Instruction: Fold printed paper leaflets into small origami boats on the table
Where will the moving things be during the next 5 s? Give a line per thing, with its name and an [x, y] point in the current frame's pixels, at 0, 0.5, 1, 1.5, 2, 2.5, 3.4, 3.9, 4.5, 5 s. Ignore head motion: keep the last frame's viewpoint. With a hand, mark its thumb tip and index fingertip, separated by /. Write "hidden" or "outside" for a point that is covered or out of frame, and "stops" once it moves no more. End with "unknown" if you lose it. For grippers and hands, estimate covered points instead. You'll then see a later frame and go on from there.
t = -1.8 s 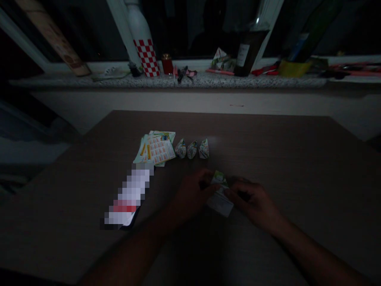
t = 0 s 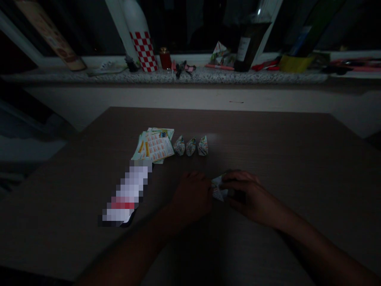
folded printed paper leaflet: [218, 188] [219, 188] [219, 188] [219, 188] [217, 187] [215, 188] [222, 192] [225, 196] [227, 201] [227, 202]
left hand: [212, 189]/[210, 192] [214, 190]/[210, 191] [213, 190]/[210, 190] [213, 189]/[209, 190] [220, 196]/[207, 191] [201, 191]/[196, 190] [222, 194]/[221, 194] [224, 198]/[224, 198] [223, 194]/[223, 195] [223, 195]/[221, 197]
right hand: [228, 198]/[219, 189] [226, 198]/[219, 189] [228, 199]/[216, 190] [227, 199]/[215, 189] [227, 199]/[215, 189] [228, 200]/[215, 189] [230, 195]/[224, 194] [230, 199]/[224, 200] stops

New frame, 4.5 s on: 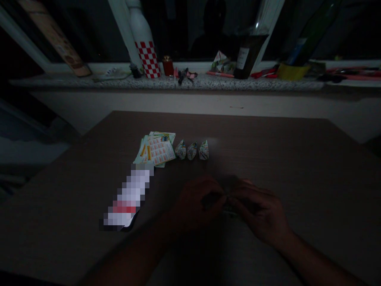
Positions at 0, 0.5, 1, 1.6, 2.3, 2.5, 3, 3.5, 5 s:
folded printed paper leaflet: [228, 205] [228, 206] [234, 198] [223, 197] [222, 196] [222, 196] [224, 196] stops
left hand: [224, 198]/[224, 200] [224, 199]/[222, 201] [212, 194]/[210, 197] [218, 211]/[222, 196] [215, 207]/[217, 203] [216, 210]/[215, 204] [221, 207]/[218, 205] [215, 201]/[211, 199] [214, 198]/[211, 197]
right hand: [230, 199]/[229, 204] [231, 199]/[228, 204] [242, 185]/[240, 187] [229, 194]/[223, 188] [230, 208]/[221, 199] [230, 208]/[221, 200] [231, 206]/[224, 202] [233, 198]/[230, 202] [240, 189]/[225, 182]

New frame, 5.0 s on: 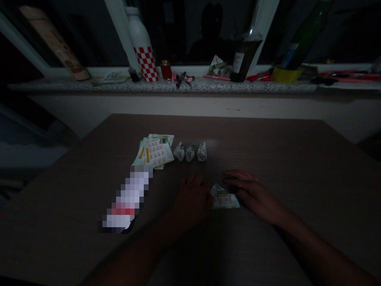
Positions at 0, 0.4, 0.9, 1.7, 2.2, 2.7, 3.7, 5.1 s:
folded printed paper leaflet: [223, 198] [221, 196] [225, 192] [227, 189] [225, 198] [227, 196] [216, 191] [228, 193]
left hand: [212, 199]/[209, 198] [213, 198]/[212, 199] [224, 196]/[214, 181] [213, 187]/[215, 170] [222, 193]/[220, 197] [225, 198]/[220, 197] [220, 192]/[219, 192] [220, 191]/[219, 179]
right hand: [237, 190]/[223, 183] [223, 200]/[218, 183] [224, 192]/[232, 179] [231, 189]/[237, 173] [226, 198]/[227, 181] [227, 198]/[229, 181] [229, 192]/[226, 192] [225, 196]/[222, 197]

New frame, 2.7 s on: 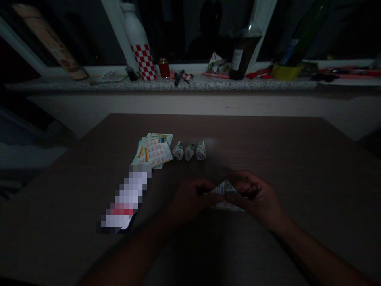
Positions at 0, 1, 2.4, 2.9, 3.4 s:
folded printed paper leaflet: [226, 195] [215, 190] [227, 193] [230, 190] [230, 191]
left hand: [224, 197]/[219, 197] [219, 191]/[218, 191] [219, 191]/[218, 178] [214, 184]/[214, 185] [219, 189]/[216, 194]
right hand: [226, 198]/[228, 180] [228, 191]/[225, 192] [224, 195]/[221, 197] [227, 191]/[223, 190] [226, 191]/[226, 196]

